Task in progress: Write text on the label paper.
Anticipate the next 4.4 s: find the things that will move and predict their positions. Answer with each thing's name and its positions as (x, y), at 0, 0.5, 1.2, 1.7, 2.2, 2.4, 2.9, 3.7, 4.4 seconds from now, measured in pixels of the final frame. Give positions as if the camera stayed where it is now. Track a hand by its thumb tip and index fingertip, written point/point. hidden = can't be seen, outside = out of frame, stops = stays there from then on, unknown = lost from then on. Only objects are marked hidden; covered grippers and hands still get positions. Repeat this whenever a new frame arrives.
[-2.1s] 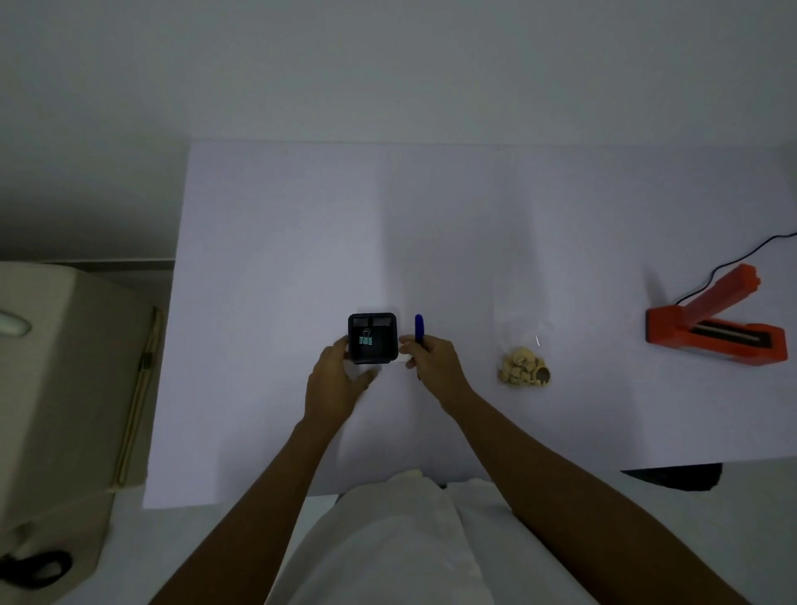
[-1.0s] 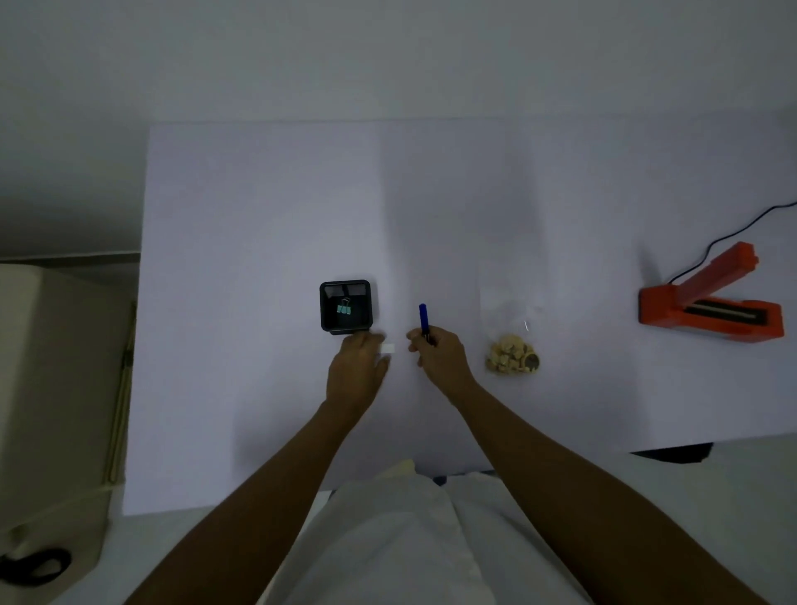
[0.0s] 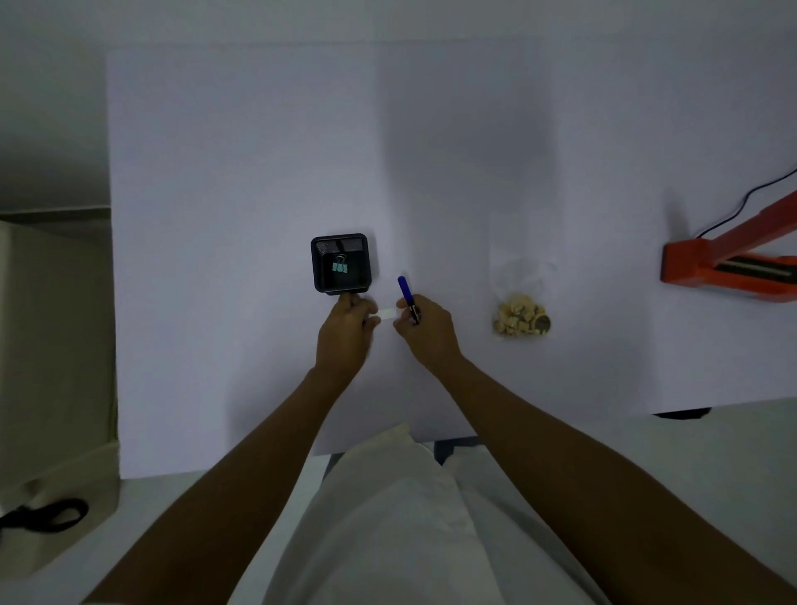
blue marker pen: (410, 302) (395, 302) (392, 304) (391, 303) (390, 302) (390, 303) (389, 304) (408, 295) (426, 267)
left hand: (375, 321)/(371, 312) (376, 322)/(370, 311) (378, 325)/(367, 313) (378, 326)/(368, 316) (378, 326)/(366, 312) (376, 329)/(366, 317) (377, 328)/(363, 312) (372, 326)/(369, 329) (396, 293)/(388, 296)
right hand: (400, 321)/(402, 309) (395, 317)/(397, 312) (394, 317)/(397, 313) (398, 320)/(392, 307) (398, 319)/(392, 307) (398, 320)/(392, 308) (393, 323)/(389, 309) (404, 304)/(403, 312) (410, 289)/(410, 298)

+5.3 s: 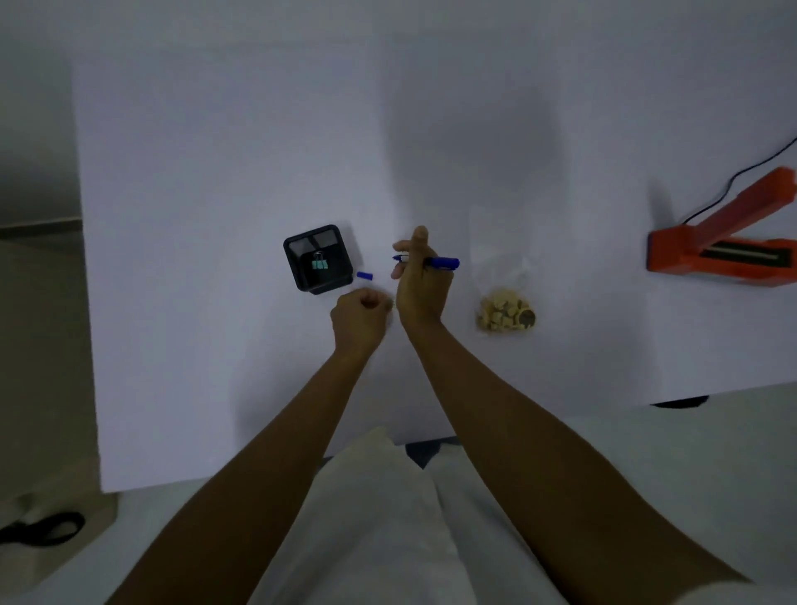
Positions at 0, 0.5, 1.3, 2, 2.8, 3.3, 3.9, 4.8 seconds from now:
blue marker pen: (426, 261) (417, 283) (409, 285) (410, 285) (403, 288) stops
right hand: (420, 237)/(392, 257) (395, 269)/(393, 299) (391, 276)/(396, 302) (397, 276)/(398, 303) (390, 279)/(386, 304) (393, 278)/(391, 304) stops

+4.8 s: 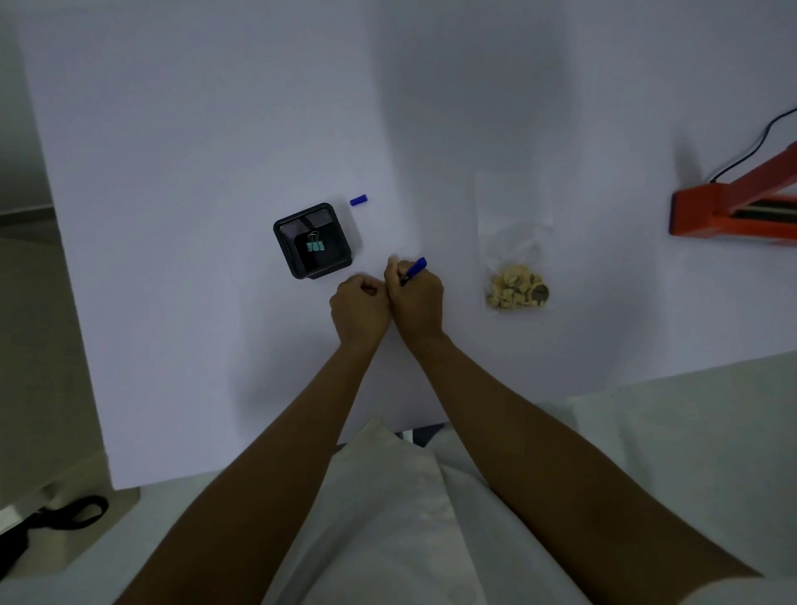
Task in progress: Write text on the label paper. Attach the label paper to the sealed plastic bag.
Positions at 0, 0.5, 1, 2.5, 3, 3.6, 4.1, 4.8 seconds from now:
blue marker pen: (408, 273) (416, 269) (415, 258) (369, 195) (367, 196) (375, 187) (248, 164) (277, 217)
small blue pen cap: (359, 200) (359, 200) (359, 200) (259, 221) (275, 231) (294, 223) (190, 193) hidden
left hand: (378, 281)/(383, 288) (374, 288)/(385, 290) (371, 248)/(372, 257) (255, 226)/(265, 212) (263, 243)/(269, 235) (273, 230)/(295, 229) (193, 183)/(207, 186) (285, 218)/(280, 219)
right hand: (397, 262)/(395, 291) (388, 250)/(390, 277) (390, 242)/(391, 271) (317, 152)/(294, 201) (328, 133)/(274, 213) (328, 175)/(330, 235) (269, 253)/(312, 263) (396, 299)/(372, 283)

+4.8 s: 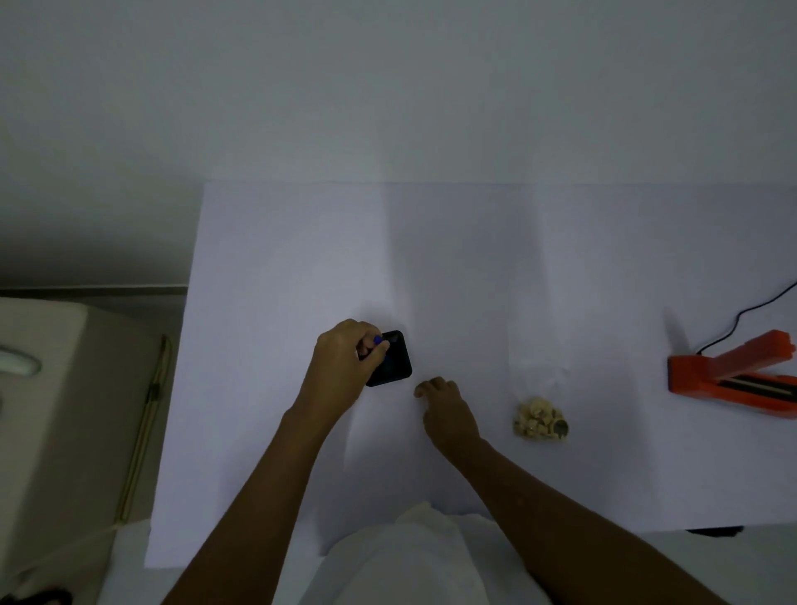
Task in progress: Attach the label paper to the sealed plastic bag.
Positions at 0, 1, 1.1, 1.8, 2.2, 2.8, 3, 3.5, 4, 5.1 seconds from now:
small white label: hidden hidden hidden (452, 393) (507, 408) (581, 438) (583, 444) (559, 454) (556, 468) (489, 372)
left hand: (382, 343)/(377, 343) (386, 362)/(377, 348) (383, 361)/(369, 337) (443, 379)/(444, 360) (469, 380)/(483, 365) (527, 441)/(525, 402) (519, 430)/(526, 407) (526, 420)/(509, 419) (525, 422)/(502, 469) (436, 377)/(411, 391)
right hand: (439, 414)/(419, 396) (440, 412)/(432, 410) (440, 411)/(433, 414) (466, 370)/(464, 365) (518, 388)/(508, 372) (571, 399)/(574, 384) (571, 406)/(586, 393) (552, 421)/(553, 421) (537, 427)/(539, 408) (503, 363)/(498, 377)

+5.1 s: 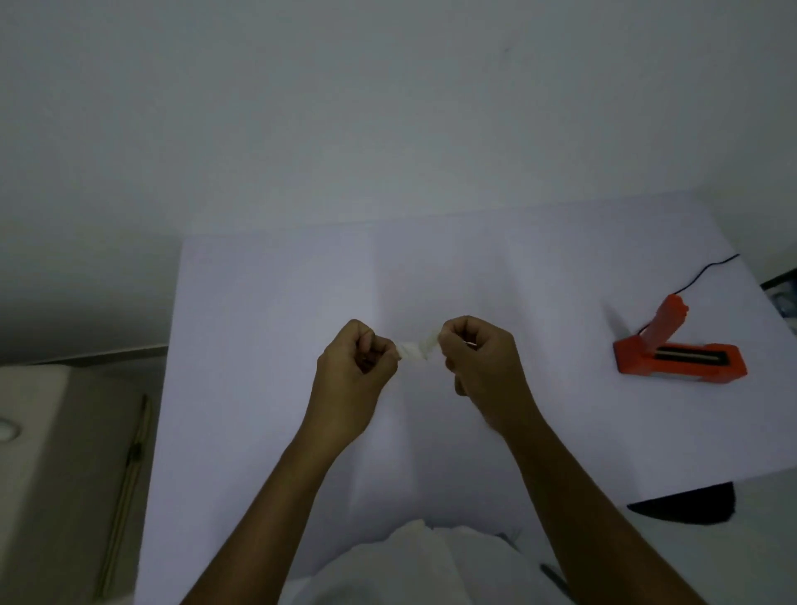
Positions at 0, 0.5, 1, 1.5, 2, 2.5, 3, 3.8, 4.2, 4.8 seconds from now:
small white label: (431, 342) (435, 385) (421, 405) (455, 389) (508, 362) (501, 367) stops
white label backing strip: (410, 352) (389, 417) stops
left hand: (389, 353)/(367, 363) (377, 427)/(373, 434) (395, 410)/(403, 416) (450, 387)/(453, 389) (502, 362)/(504, 364) (501, 369)/(495, 369) (497, 369)/(498, 375) (491, 373)/(485, 374) (491, 368)/(485, 375) (493, 367)/(483, 376)
right hand: (444, 336)/(441, 349) (443, 381)/(440, 390) (430, 402)/(428, 409) (468, 397)/(462, 388) (511, 360)/(511, 362) (511, 368)/(513, 374) (507, 372)/(521, 379) (508, 371)/(524, 366) stops

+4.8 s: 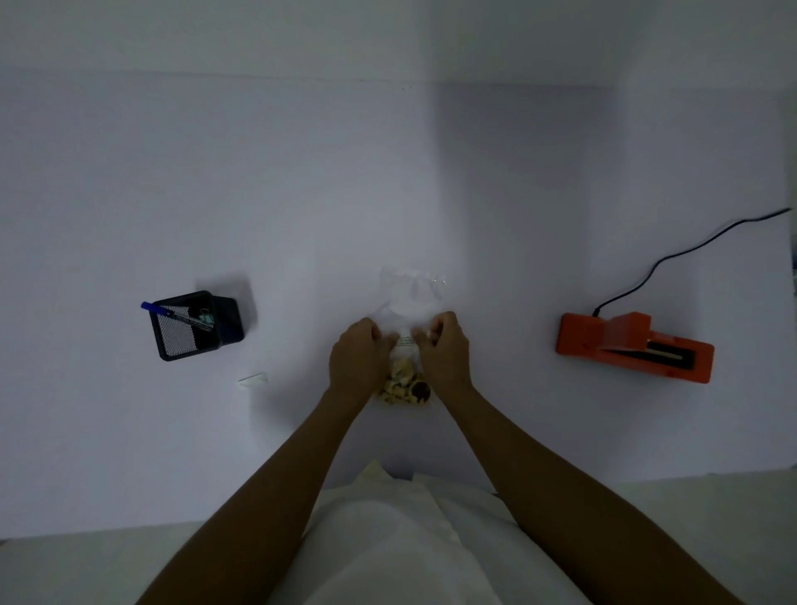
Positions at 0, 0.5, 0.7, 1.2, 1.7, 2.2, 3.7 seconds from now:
small white label: (405, 339) (404, 344) (413, 346) (406, 273) (395, 255) stops
clear plastic bag of beige pieces: (405, 355) (406, 356) (408, 363) (406, 292) (404, 274) (396, 276) (396, 276)
orange heat sealer: (635, 348) (635, 348) (635, 348) (635, 348) (635, 348) (635, 348) (636, 250)
left hand: (393, 333)/(377, 343) (380, 345)/(375, 343) (375, 351)/(359, 362) (360, 309)/(373, 310) (388, 291)/(367, 279) (543, 385)/(530, 331) (595, 278)/(578, 239)
right hand: (418, 332)/(430, 335) (424, 345)/(436, 340) (435, 356)/(450, 351) (433, 299)/(439, 284) (448, 294)/(454, 283) (626, 403)/(626, 398) (676, 290)/(714, 262)

